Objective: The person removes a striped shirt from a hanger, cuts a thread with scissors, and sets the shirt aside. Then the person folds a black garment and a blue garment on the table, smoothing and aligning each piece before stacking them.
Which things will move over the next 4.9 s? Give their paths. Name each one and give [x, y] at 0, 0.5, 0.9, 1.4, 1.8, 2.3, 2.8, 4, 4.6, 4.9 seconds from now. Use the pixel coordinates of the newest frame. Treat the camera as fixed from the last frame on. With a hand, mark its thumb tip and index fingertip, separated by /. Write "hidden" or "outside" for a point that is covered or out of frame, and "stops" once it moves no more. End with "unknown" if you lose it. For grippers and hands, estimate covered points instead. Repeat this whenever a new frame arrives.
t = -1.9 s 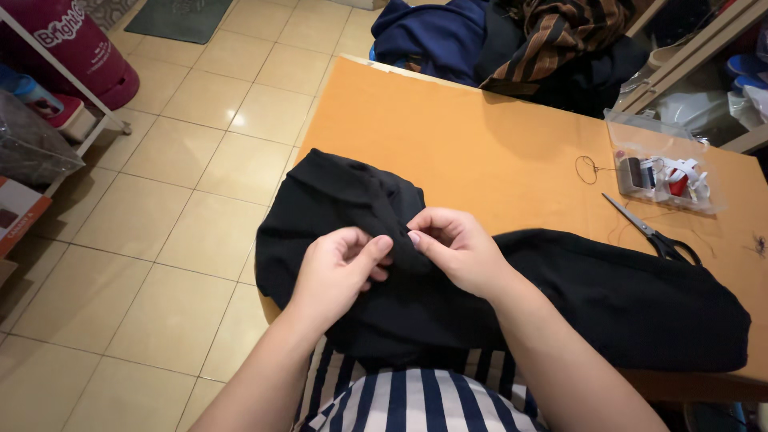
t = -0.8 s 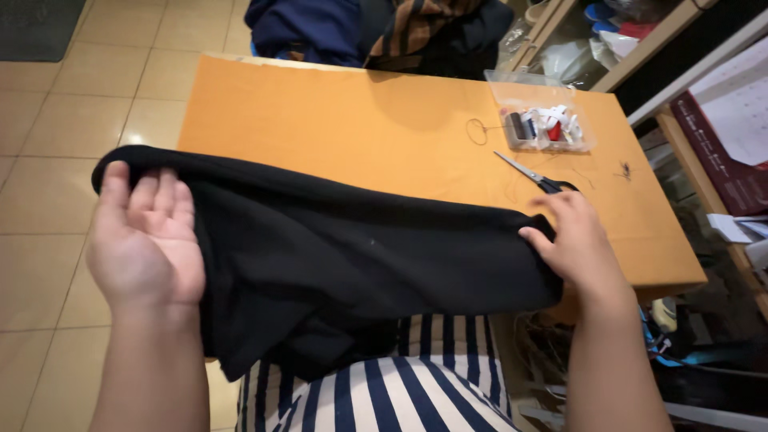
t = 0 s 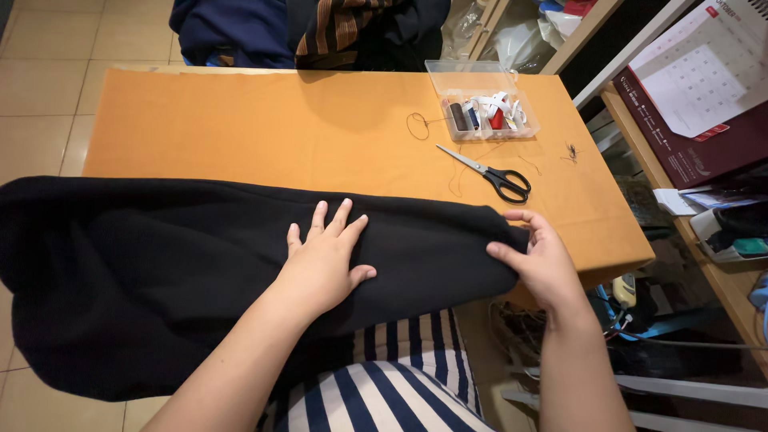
black garment: [228, 270] [282, 247] [306, 256] [295, 278] [285, 236] [274, 267] [256, 289] [292, 264] [294, 255] [289, 264]
left hand: [371, 275]/[362, 215] [283, 337]/[298, 241] [257, 315]/[244, 285] [284, 248]/[269, 237] [294, 104]/[281, 94] [256, 300]/[227, 293] [9, 176]/[38, 192] [262, 250]/[255, 255] [262, 309]/[254, 305] [168, 288]/[194, 279]
right hand: [494, 246]/[504, 217] [579, 207]/[565, 191] [543, 235]/[601, 186] [432, 269]/[428, 254] [279, 263]/[274, 267] [328, 164]/[295, 167] [311, 263]/[292, 236] [374, 199]/[382, 169] [354, 264]/[354, 257] [405, 263]/[384, 242]

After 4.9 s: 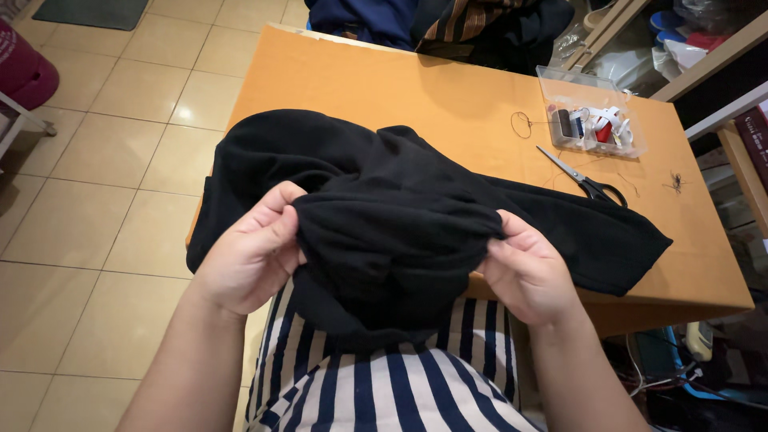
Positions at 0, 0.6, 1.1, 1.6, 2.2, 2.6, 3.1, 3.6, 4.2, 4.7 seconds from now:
black garment: [390, 216] [390, 218] [391, 218] [391, 219] [384, 216] [392, 198] [398, 191] [380, 210] [354, 213] [356, 213]
left hand: [291, 210]/[311, 208] [254, 251]/[268, 249] [319, 215]/[337, 226] [350, 312]/[354, 270] [250, 167]/[310, 147] [257, 130]/[327, 106] [365, 228]/[364, 187] [262, 175]/[320, 151] [260, 173]/[319, 147] [277, 174]/[335, 156]
right hand: [492, 241]/[475, 218] [493, 296]/[488, 292] [471, 248]/[456, 229] [541, 193]/[502, 181] [439, 265]/[475, 229] [410, 242]/[408, 219] [449, 209]/[441, 172] [398, 261]/[396, 234] [406, 246]/[383, 239] [351, 243]/[340, 218]

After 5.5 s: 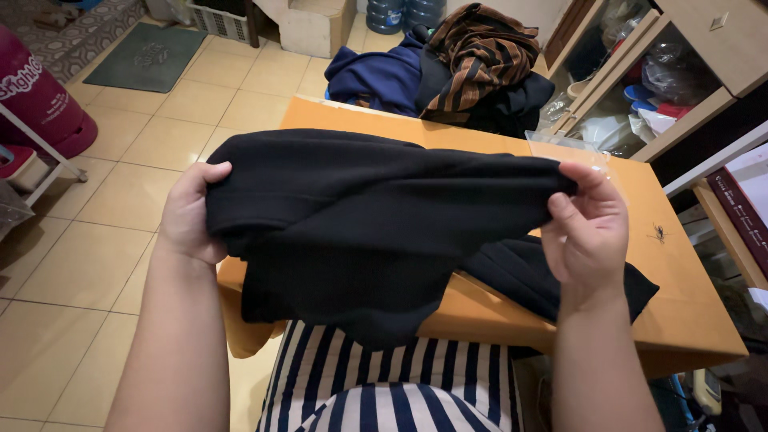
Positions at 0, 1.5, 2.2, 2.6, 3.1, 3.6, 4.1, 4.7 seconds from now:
black garment: [384, 228] [414, 259] [416, 262] [414, 261] [428, 256] [423, 256] [418, 254] [410, 260]
left hand: [217, 163]/[253, 160] [399, 240]/[393, 233] [420, 248]/[414, 256] [415, 250]/[411, 258] [434, 213]/[434, 232] [389, 215]/[410, 218] [391, 221]/[407, 218] [376, 190]/[384, 195]
right hand: [554, 198]/[566, 171] [526, 306]/[516, 318] [518, 314]/[511, 324] [514, 308]/[510, 315] [461, 347]/[448, 343] [478, 329]/[474, 314] [454, 320]/[451, 260] [480, 225]/[473, 223]

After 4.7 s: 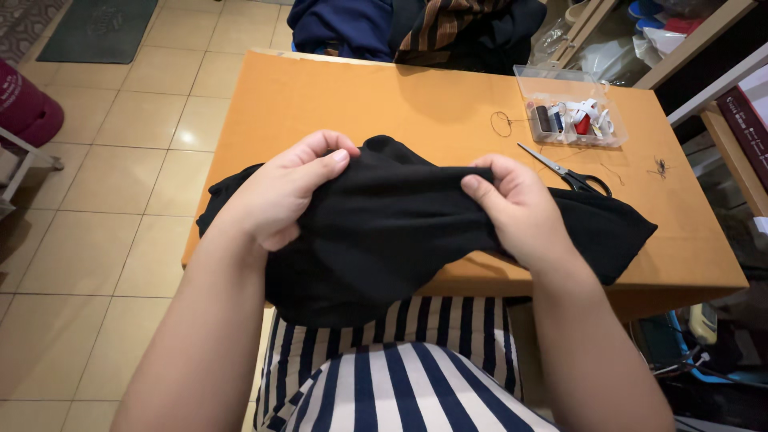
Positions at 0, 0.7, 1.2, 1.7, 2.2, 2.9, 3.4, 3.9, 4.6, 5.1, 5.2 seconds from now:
black garment: [390, 228] [391, 230] [395, 221] [396, 224] [389, 224] [392, 215] [385, 227] [383, 225] [376, 221] [346, 218] [346, 217]
left hand: [343, 154]/[353, 158] [359, 162]/[371, 130] [369, 213]/[360, 155] [361, 210]/[360, 159] [367, 206]/[375, 162] [411, 233]/[360, 248] [374, 170]/[402, 183] [330, 243]/[334, 184] [244, 209]/[258, 161] [443, 241]/[430, 197] [423, 203]/[416, 202]
right hand: [465, 182]/[457, 181] [453, 187]/[463, 125] [466, 189]/[496, 103] [467, 184]/[474, 132] [407, 225]/[414, 219] [442, 284]/[427, 266] [398, 270]/[382, 268] [445, 190]/[423, 177] [551, 195]/[540, 178] [542, 212]/[542, 197] [567, 212]/[574, 201]

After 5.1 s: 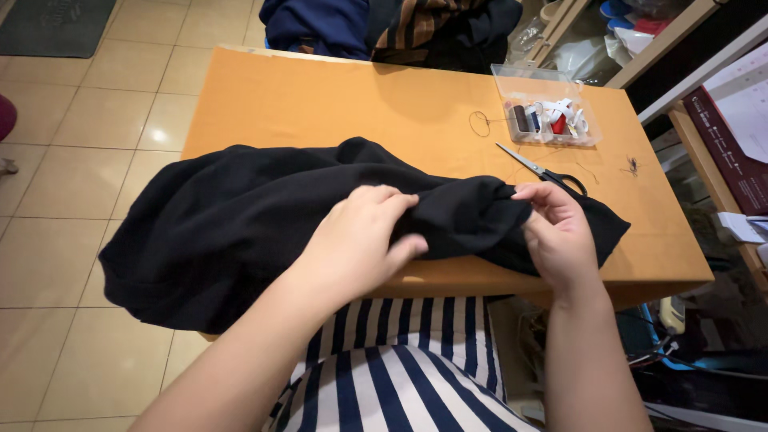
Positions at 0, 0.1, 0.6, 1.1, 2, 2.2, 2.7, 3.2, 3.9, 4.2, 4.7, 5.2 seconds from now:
black garment: [324, 222] [325, 221] [355, 226] [366, 213] [328, 143] [305, 124] [369, 216] [366, 247] [372, 242] [377, 223] [355, 231] [372, 232]
left hand: [423, 245]/[409, 199] [403, 205]/[396, 204] [390, 176]/[392, 196] [394, 128]/[395, 149] [239, 33]/[252, 33] [238, 28]/[252, 8] [297, 240]/[328, 222] [353, 245]/[356, 199] [367, 207]/[373, 167] [354, 186]/[372, 189] [368, 290]/[367, 279] [326, 266]/[317, 209]
right hand: [521, 212]/[521, 197] [545, 211]/[551, 200] [564, 257]/[560, 248] [502, 212]/[504, 198] [627, 73]/[595, 75] [695, 35]/[641, 46] [591, 209]/[613, 190] [543, 267]/[536, 259] [535, 239]/[517, 223] [551, 225]/[545, 204] [589, 283]/[574, 271] [598, 285]/[609, 229]

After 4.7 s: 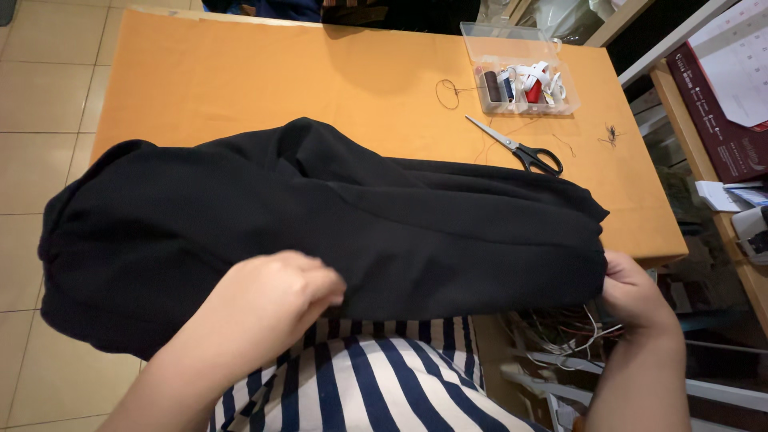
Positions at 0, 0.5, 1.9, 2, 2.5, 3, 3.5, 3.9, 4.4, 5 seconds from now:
black garment: [318, 234] [329, 244] [320, 172] [319, 175] outside outside outside stops
navy blue garment: [264, 8] [264, 8] [264, 8] [264, 8] [264, 8] [264, 8] outside outside outside outside
left hand: [332, 305]/[331, 291] [283, 279]/[269, 214] [260, 103]/[261, 65] [295, 106]/[311, 76] outside [369, 31]/outside [318, 1]/[307, 1] outside outside outside
right hand: [578, 268]/[562, 255] [589, 280]/[601, 215] [362, 246]/[393, 120] [334, 225]/[351, 96] outside outside outside outside outside outside

